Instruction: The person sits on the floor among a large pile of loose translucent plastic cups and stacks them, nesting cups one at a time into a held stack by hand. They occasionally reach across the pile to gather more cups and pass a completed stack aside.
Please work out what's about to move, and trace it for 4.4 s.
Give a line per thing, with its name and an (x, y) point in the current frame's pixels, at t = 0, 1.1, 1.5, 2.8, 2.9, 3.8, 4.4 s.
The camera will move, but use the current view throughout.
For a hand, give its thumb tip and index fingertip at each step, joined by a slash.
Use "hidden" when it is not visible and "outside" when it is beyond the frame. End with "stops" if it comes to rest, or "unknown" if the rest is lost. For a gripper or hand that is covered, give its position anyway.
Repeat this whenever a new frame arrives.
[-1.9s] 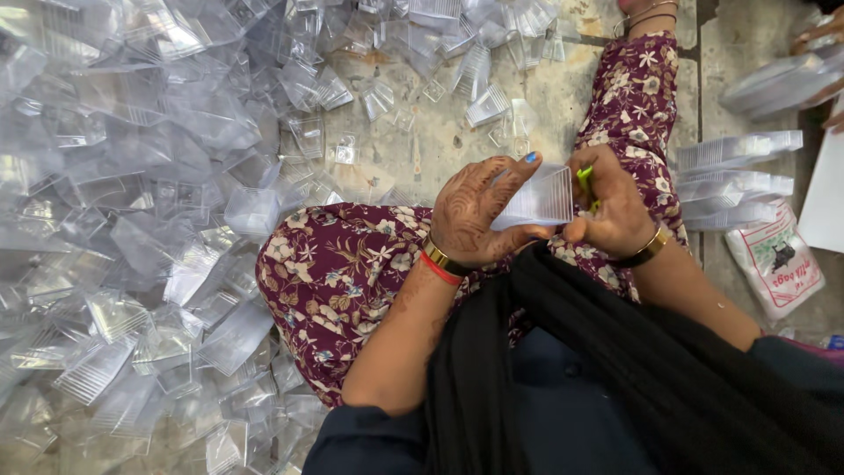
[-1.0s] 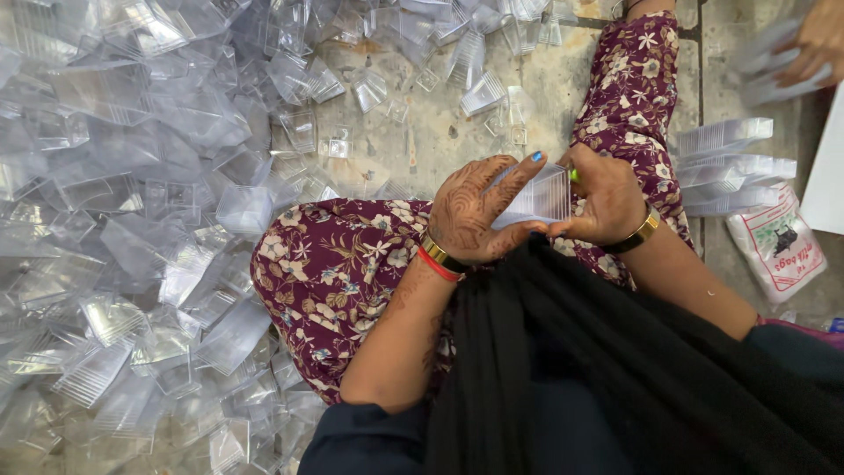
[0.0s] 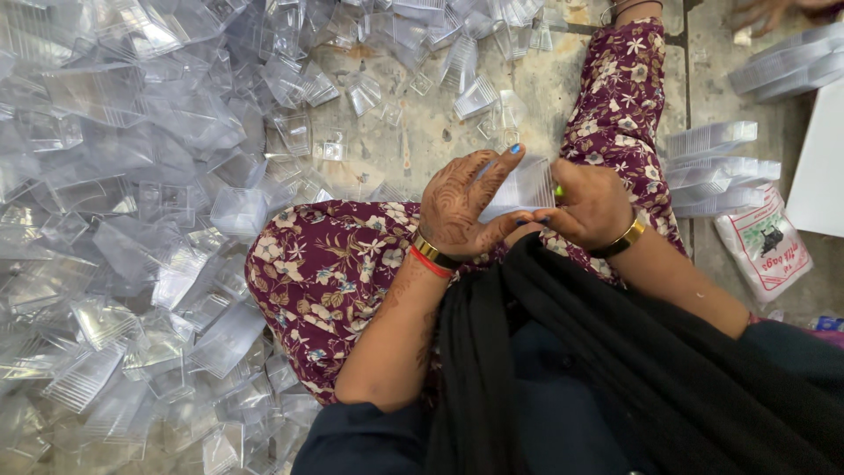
stack of translucent plastic cups: (520, 190) (504, 175) (436, 179) (788, 115) (794, 117) (793, 144) hidden
neon green utility knife: (558, 191) (551, 199) (475, 217) (507, 195) stops
stack of translucent plastic cups: (723, 173) (723, 173) (723, 173) (723, 173) (723, 173) (672, 190) (708, 159)
stack of translucent plastic cups: (719, 201) (719, 201) (719, 201) (719, 201) (719, 201) (751, 194) (839, 149)
left hand: (532, 215)/(517, 147) (511, 194)/(483, 134) (390, 148)/(397, 137) (547, 180)/(536, 139) (546, 184)/(543, 141) (546, 196)/(537, 151) (553, 182)/(551, 141)
right hand: (535, 214)/(554, 179) (538, 215)/(552, 203) (496, 223)/(497, 175) (720, 123)/(724, 116) (734, 127)/(744, 112) (725, 160)/(799, 191) (749, 116)/(819, 133)

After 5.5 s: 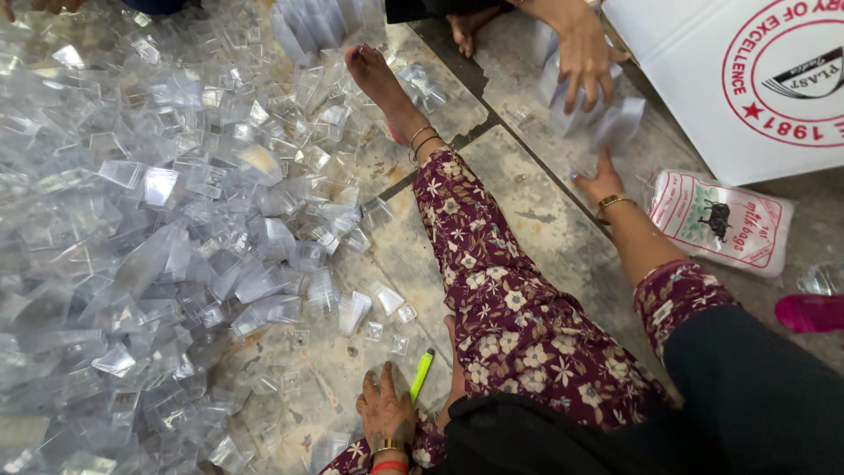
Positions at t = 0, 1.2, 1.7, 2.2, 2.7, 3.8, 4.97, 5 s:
neon green utility knife: (421, 375) (410, 384) (401, 298) (406, 349) stops
stack of translucent plastic cups: hidden hidden hidden hidden (318, 332) (330, 325) (338, 319) (339, 318)
left hand: (406, 397)/(385, 361) (329, 394)/(307, 382) (324, 328)/(316, 299) (309, 353)/(303, 351) (305, 346)/(305, 334) (275, 333)/(276, 324) (246, 330)/(223, 339) (246, 324)/(228, 332)
right hand: (568, 173)/(600, 139) (403, 400)/(396, 393) (393, 322)/(387, 305) (372, 341)/(364, 322) (324, 341)/(308, 320) (325, 323)/(313, 315) (334, 323)/(322, 311) (334, 322)/(326, 311)

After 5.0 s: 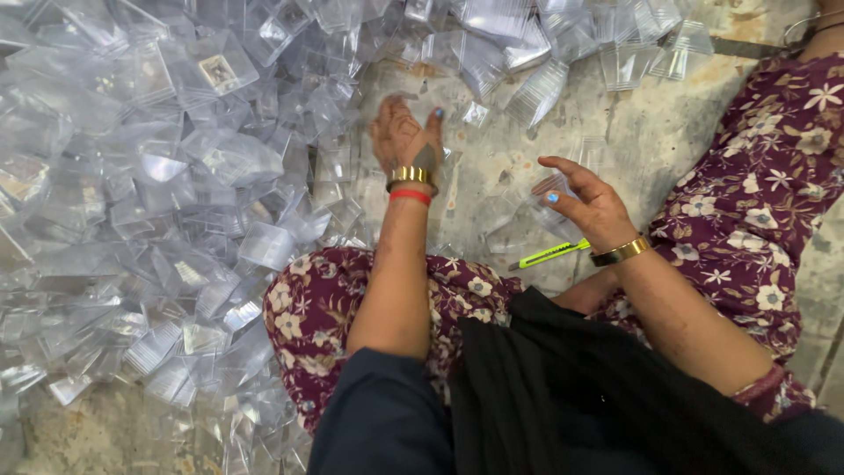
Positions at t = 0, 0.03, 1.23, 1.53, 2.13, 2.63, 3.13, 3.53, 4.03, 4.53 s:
stack of translucent plastic cups: (557, 201) (557, 199) (559, 198) (588, 216) (603, 229) (558, 175) (559, 189) (559, 190) (574, 200) (566, 191)
left hand: (446, 112)/(412, 97) (454, 108)/(424, 95) (355, 99)/(281, 84) (391, 157)/(350, 112) (467, 214)/(422, 175) (489, 143)/(455, 104) (477, 146)/(431, 112) (471, 138)/(463, 140) (445, 128)/(447, 117) (485, 162)/(495, 142)
right hand: (549, 200)/(546, 175) (550, 199)/(548, 178) (559, 192)/(555, 156) (602, 200)/(590, 162) (624, 207)/(607, 168) (582, 155)/(561, 123) (568, 176)/(565, 136) (560, 182)/(564, 142) (593, 159)/(573, 160) (561, 188)/(563, 154)

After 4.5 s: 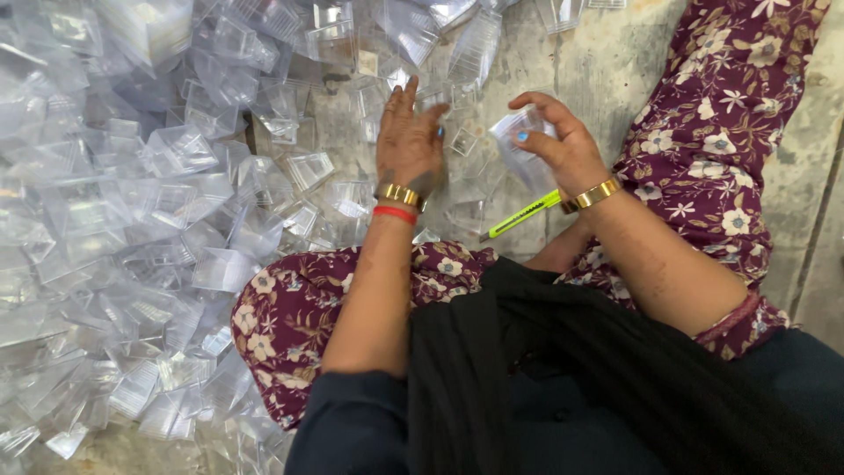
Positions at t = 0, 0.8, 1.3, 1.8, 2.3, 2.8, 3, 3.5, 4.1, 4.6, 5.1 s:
stack of translucent plastic cups: (526, 148) (514, 150) (497, 170) (503, 154) (513, 155) (529, 148) (541, 147) (541, 165) (524, 142) (522, 157) (513, 159)
clear plastic cup: hidden hidden hidden hidden hidden hidden hidden (407, 110) (436, 102) hidden hidden
left hand: (438, 132)/(444, 109) (391, 127)/(361, 112) (474, 144)/(477, 134) (325, 84)/(324, 74) (465, 113)/(463, 76) (452, 110)/(459, 96) (422, 106)/(422, 83) (424, 127)/(414, 96) (433, 127)/(427, 110) (457, 104)/(459, 93) (463, 108)/(477, 111)
right hand: (520, 146)/(515, 109) (507, 155)/(506, 123) (494, 184)/(479, 140) (505, 164)/(498, 124) (507, 157)/(496, 109) (555, 118)/(519, 90) (587, 91)/(536, 102) (568, 106)/(540, 122) (537, 105)/(513, 117) (538, 119)/(511, 119) (512, 140)/(504, 126)

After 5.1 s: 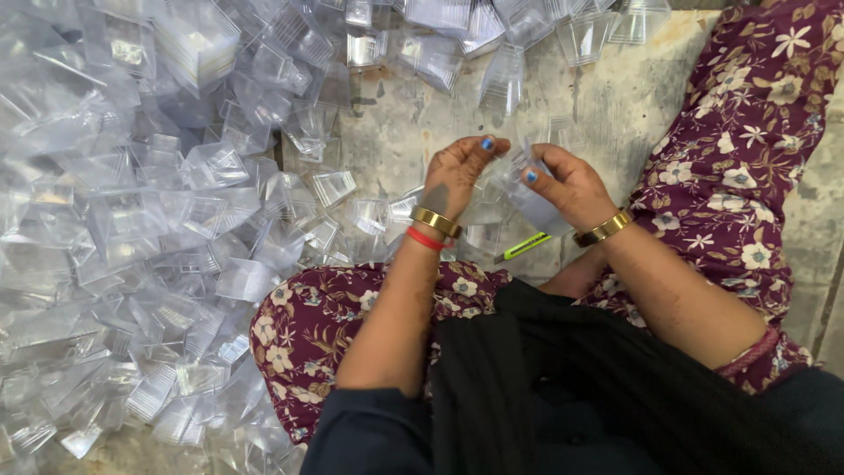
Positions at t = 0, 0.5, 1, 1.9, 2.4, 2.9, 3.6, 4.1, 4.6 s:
stack of translucent plastic cups: (530, 189) (559, 155) (564, 157) (546, 172) (556, 169) (574, 182) (524, 191) (535, 222) (530, 192)
clear plastic cup: hidden hidden hidden hidden hidden (450, 156) (488, 141) hidden hidden
left hand: (483, 139)/(497, 141) (500, 146)/(492, 125) (494, 126)/(485, 88) (385, 93)/(354, 71) (370, 115)/(359, 65) (462, 186)/(439, 133) (467, 135)/(463, 113) (510, 176)/(489, 133) (446, 116)/(394, 77)
right hand: (530, 171)/(522, 156) (566, 139)/(564, 118) (576, 130)/(569, 128) (553, 161)/(542, 138) (567, 163)/(554, 142) (616, 158)/(554, 147) (548, 149)/(521, 142) (523, 197)/(509, 174) (536, 170)/(522, 151)

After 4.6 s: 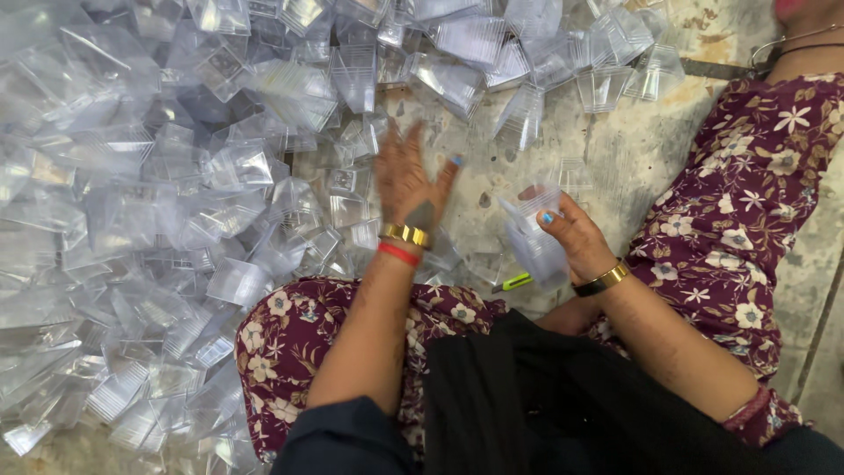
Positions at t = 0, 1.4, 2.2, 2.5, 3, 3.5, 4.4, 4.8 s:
stack of translucent plastic cups: (535, 237) (566, 208) (542, 215) (538, 217) (549, 303) (573, 317) (569, 236) (572, 223)
left hand: (462, 155)/(416, 111) (467, 128)/(463, 115) (521, 175)/(518, 165) (519, 176)/(518, 171) (486, 150)/(488, 148) (551, 113)/(545, 78) (461, 170)/(474, 146) (426, 149)/(464, 137)
right hand: (544, 218)/(530, 196) (565, 200)/(573, 167) (537, 224)/(549, 169) (536, 228)/(545, 174) (564, 298)/(517, 264) (583, 322)/(526, 287) (611, 188)/(553, 171) (611, 173)/(577, 160)

